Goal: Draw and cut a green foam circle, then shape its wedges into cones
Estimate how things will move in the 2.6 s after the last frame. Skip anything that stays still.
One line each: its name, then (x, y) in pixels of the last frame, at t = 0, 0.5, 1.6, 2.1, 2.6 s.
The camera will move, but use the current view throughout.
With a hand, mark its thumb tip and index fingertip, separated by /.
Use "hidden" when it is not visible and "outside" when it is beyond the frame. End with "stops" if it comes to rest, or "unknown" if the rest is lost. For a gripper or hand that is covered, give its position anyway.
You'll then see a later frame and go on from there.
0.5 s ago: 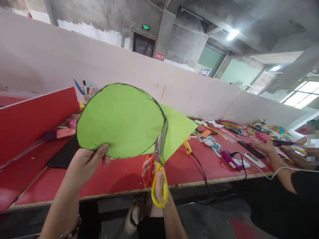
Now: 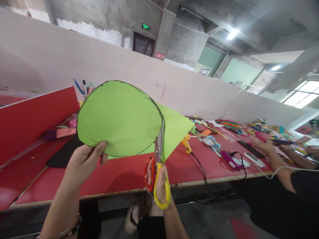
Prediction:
green sheet with drawn circle: (125, 121) (123, 120) (115, 124) (113, 121) (116, 121)
left hand: (104, 144)/(102, 163) (97, 138)/(99, 137) (104, 145)/(94, 157) (97, 142)/(93, 154) (104, 140)/(106, 137)

